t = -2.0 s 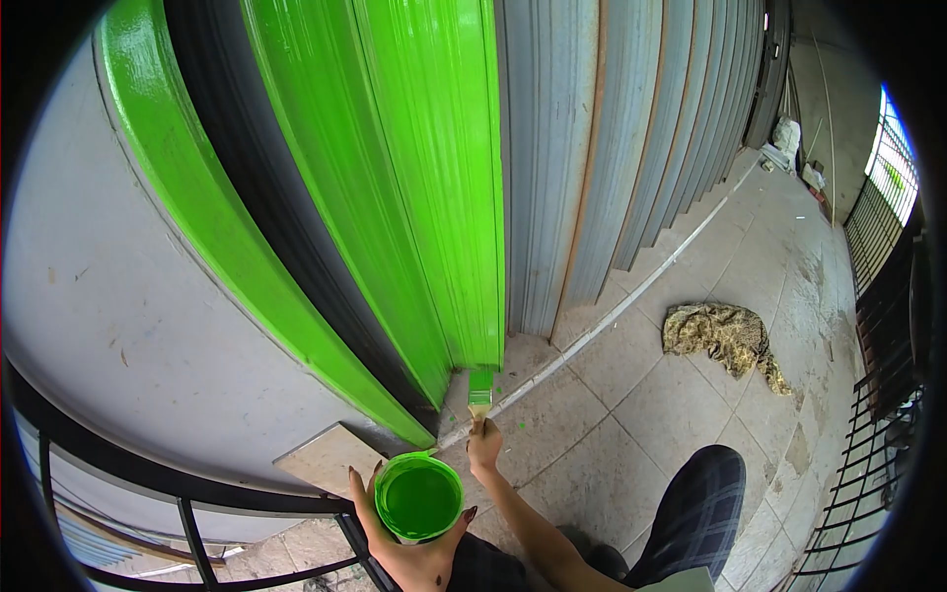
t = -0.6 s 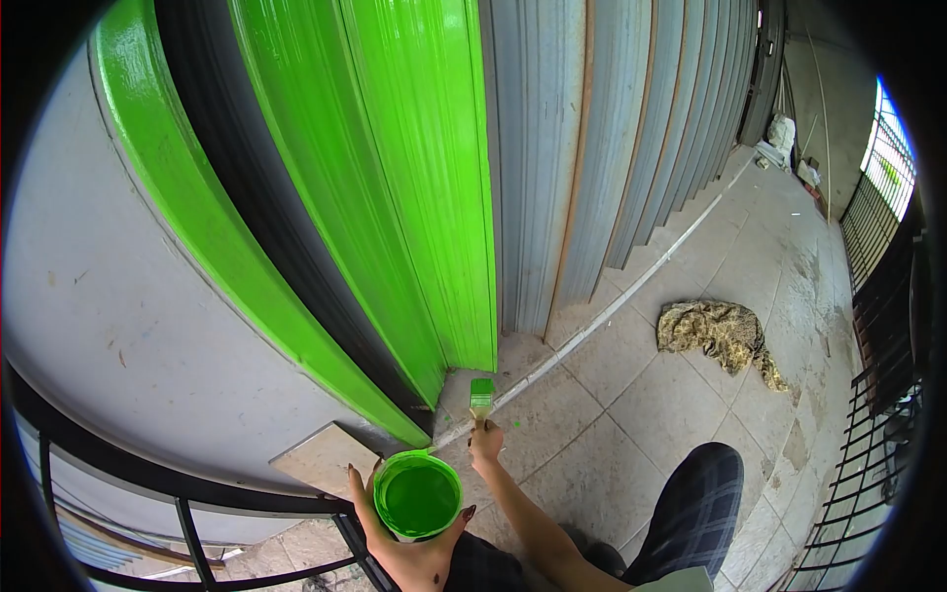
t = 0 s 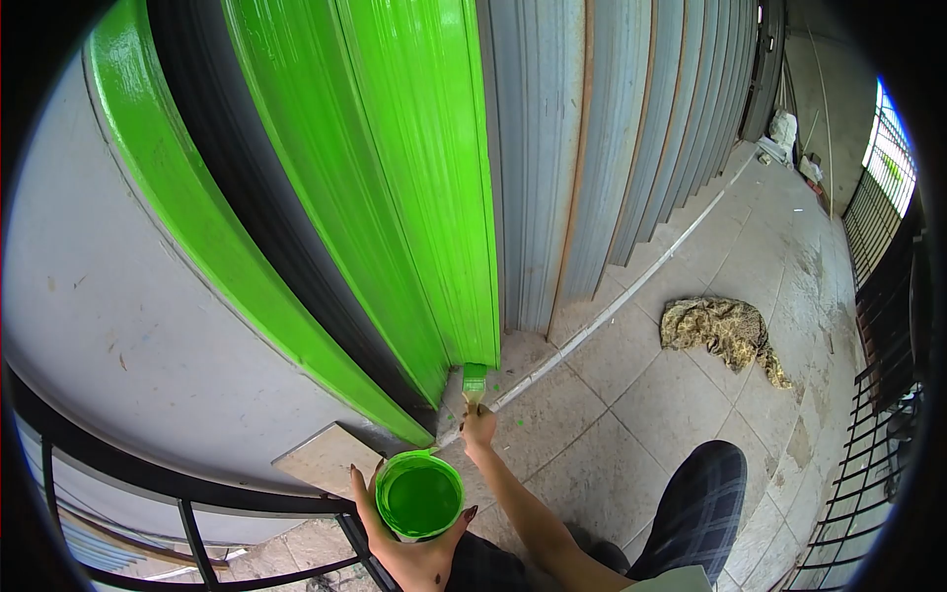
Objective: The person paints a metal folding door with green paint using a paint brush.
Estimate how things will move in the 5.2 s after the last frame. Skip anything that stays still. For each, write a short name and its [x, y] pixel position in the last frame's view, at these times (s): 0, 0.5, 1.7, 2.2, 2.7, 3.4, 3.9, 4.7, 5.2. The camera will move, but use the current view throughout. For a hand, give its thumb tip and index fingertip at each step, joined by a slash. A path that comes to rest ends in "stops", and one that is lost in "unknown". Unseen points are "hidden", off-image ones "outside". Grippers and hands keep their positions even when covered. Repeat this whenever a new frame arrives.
paint brush with orange-tipped handle: [472, 397] [455, 368] [466, 405] [445, 350] [463, 391] [426, 293] [466, 397] [461, 402] [460, 365]
right hand: [471, 400]/[462, 410] [452, 378]/[449, 384] [463, 406]/[460, 418] [443, 362]/[436, 372] [462, 397]/[461, 407] [426, 312]/[417, 326] [462, 400]/[461, 410] [460, 410]/[454, 424] [457, 371]/[449, 384]

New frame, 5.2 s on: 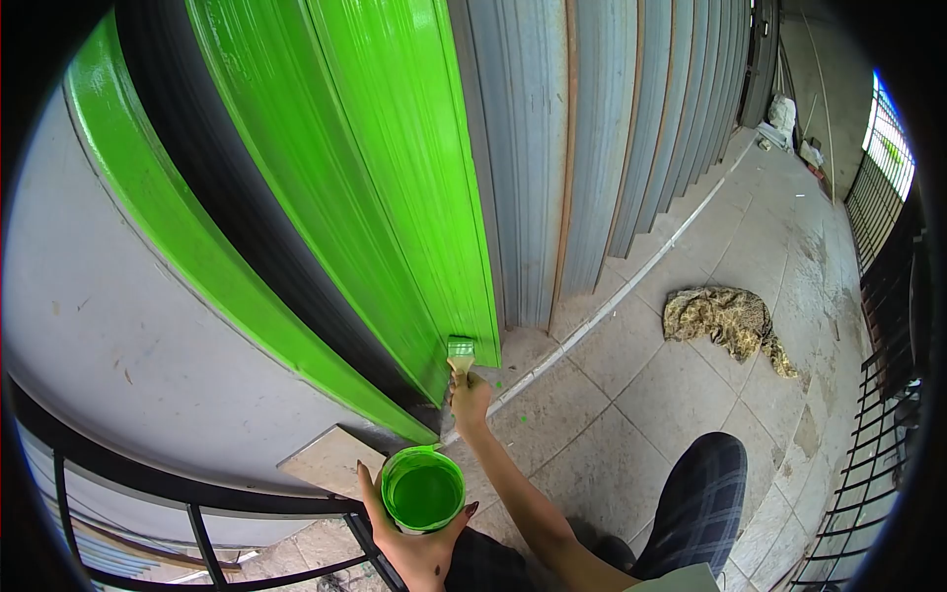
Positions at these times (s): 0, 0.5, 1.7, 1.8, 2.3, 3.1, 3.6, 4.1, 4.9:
paint brush with orange-tipped handle: [460, 364] [473, 399] [491, 391] [492, 383] [484, 373] [452, 325] [463, 361] [442, 306] [423, 319]
right hand: [457, 370]/[450, 383] [470, 403]/[465, 415] [489, 396]/[483, 406] [488, 381]/[482, 392] [486, 389]/[478, 403] [451, 344]/[438, 355] [461, 377]/[452, 384] [438, 314]/[433, 326] [417, 331]/[406, 327]

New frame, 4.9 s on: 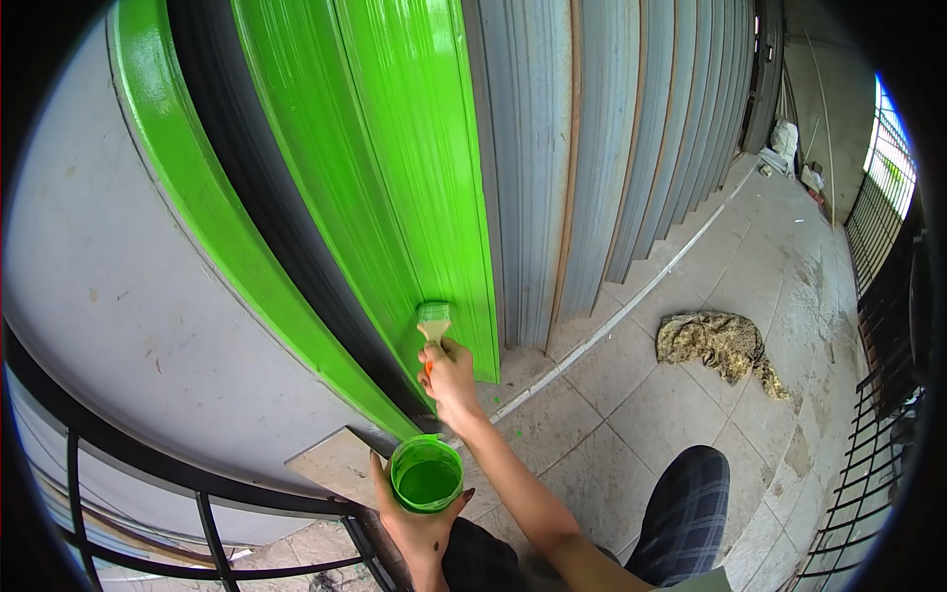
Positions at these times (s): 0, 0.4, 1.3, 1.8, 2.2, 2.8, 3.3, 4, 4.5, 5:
cup of green paint: [426, 475] [425, 476] [438, 472] [423, 477] [417, 482] [417, 481] [421, 476] [378, 465] hidden hidden
paint brush with orange-tipped handle: [432, 333] [388, 212] [497, 391] [432, 315] [465, 406] [450, 350] [452, 358] [732, 304] hidden hidden
left hand: [470, 493]/[375, 456] [468, 495]/[372, 456] [479, 489]/[377, 453] [467, 494]/[364, 459] [459, 500]/[358, 464] [460, 498]/[361, 461] [465, 494]/[366, 454] [497, 518]/[317, 400] unknown
right hand: [426, 343]/[416, 340] [384, 258]/[373, 271] [501, 400]/[493, 405] [429, 335]/[425, 335] [462, 413]/[457, 414] [448, 364]/[443, 364] [450, 371]/[442, 370] [744, 346]/[748, 284] unknown

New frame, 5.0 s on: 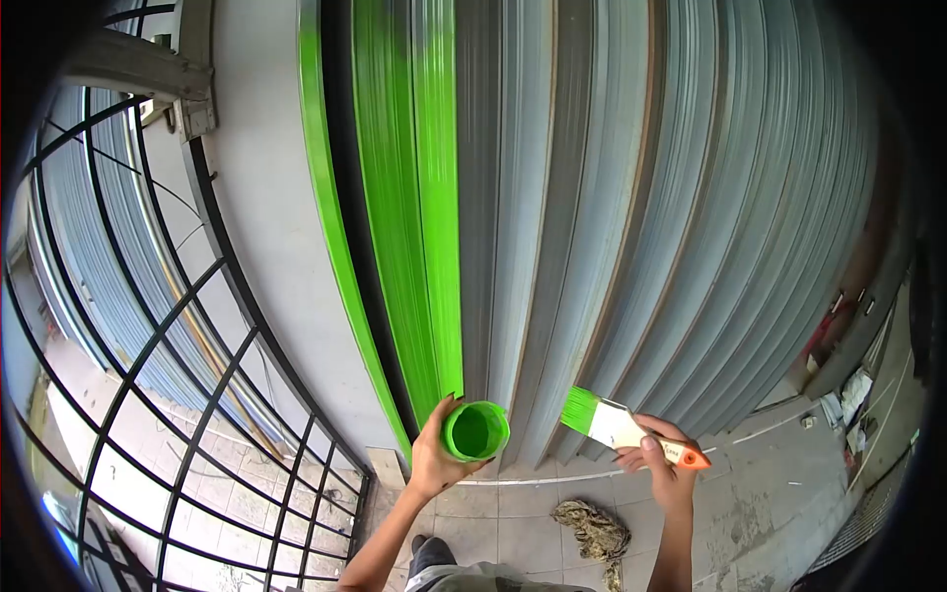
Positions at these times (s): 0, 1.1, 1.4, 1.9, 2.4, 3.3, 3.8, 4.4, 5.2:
cup of green paint: [475, 432] [488, 428] [496, 431] [507, 436] [514, 439] [495, 417] [478, 348] [439, 260] [469, 246]
paint brush with orange-tipped handle: [627, 429] [543, 428] [534, 417] [529, 423] [537, 425] [561, 407] [543, 329] [499, 248] [530, 213]
left hand: [488, 458]/[451, 395] [481, 447]/[475, 382] [484, 450]/[479, 382] [494, 461]/[496, 386] [500, 458]/[504, 391] [514, 448]/[455, 377] [500, 384]/[432, 308] [460, 291]/[400, 222] [491, 272]/[425, 196]
right hand: [642, 437]/[637, 417] [545, 439]/[539, 430] [527, 410]/[535, 415] [518, 407]/[534, 419] [527, 415]/[540, 423] [563, 404]/[562, 402] [553, 326]/[549, 323] [507, 245]/[504, 245] [523, 225]/[521, 204]

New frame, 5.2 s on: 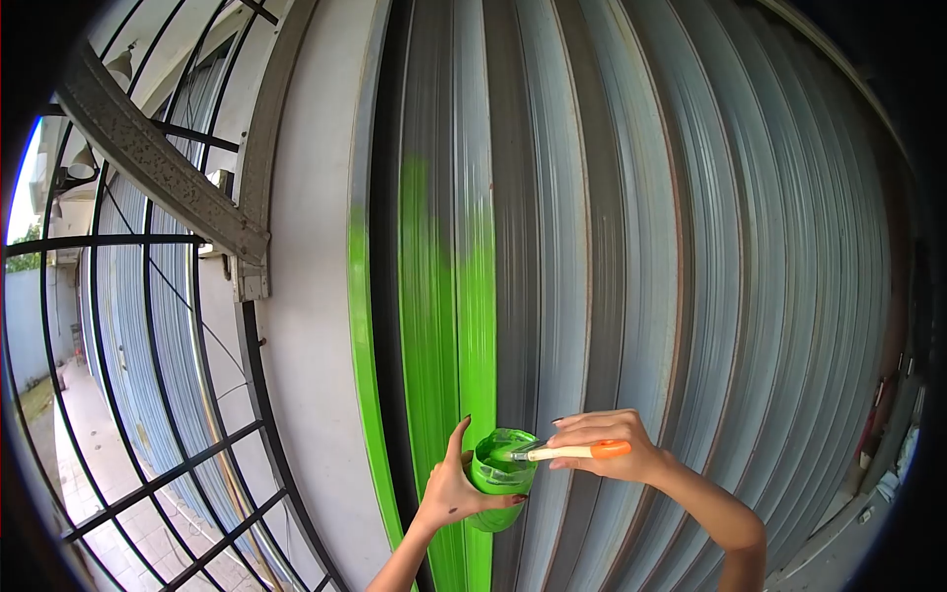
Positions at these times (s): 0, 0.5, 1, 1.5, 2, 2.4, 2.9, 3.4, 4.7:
cup of green paint: [502, 474] [539, 474] [537, 471] [515, 455] [492, 476] [468, 516] [444, 536] [445, 548] [429, 558]
paint brush with orange-tipped handle: [559, 453] [606, 450] [603, 426] [584, 371] [547, 245] [549, 281] [538, 358] [534, 217] [546, 220]
left hand: [521, 499]/[463, 421] [562, 496]/[499, 422] [559, 488]/[498, 415] [536, 468]/[479, 401] [508, 497]/[457, 426] [482, 540]/[439, 465] [459, 564]/[413, 490] [458, 577]/[410, 505] outside/[392, 534]
right hand: [553, 464]/[552, 445] [606, 461]/[608, 450] [602, 437]/[596, 424] [583, 380]/[577, 364] [543, 250]/[536, 240] [545, 287]/[538, 283] [544, 361]/[538, 367] [531, 226]/[526, 224] [539, 227]/[535, 224]

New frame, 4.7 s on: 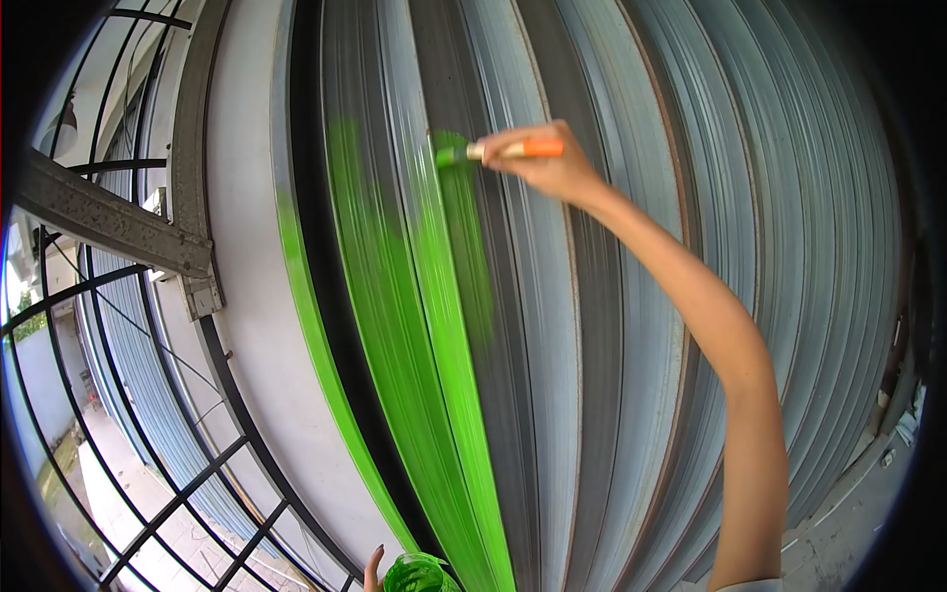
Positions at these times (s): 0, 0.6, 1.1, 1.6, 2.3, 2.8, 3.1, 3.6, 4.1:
paint brush with orange-tipped handle: [496, 151] [512, 283] [527, 336] [507, 156] [507, 129] [511, 202] [495, 131] [502, 193] [523, 304]
right hand: [487, 162]/[481, 159] [518, 287]/[512, 296] [540, 332]/[537, 347] [514, 164]/[503, 167] [513, 134]/[502, 140] [512, 213]/[518, 219] [510, 142]/[498, 145] [510, 200]/[509, 204] [537, 304]/[542, 313]

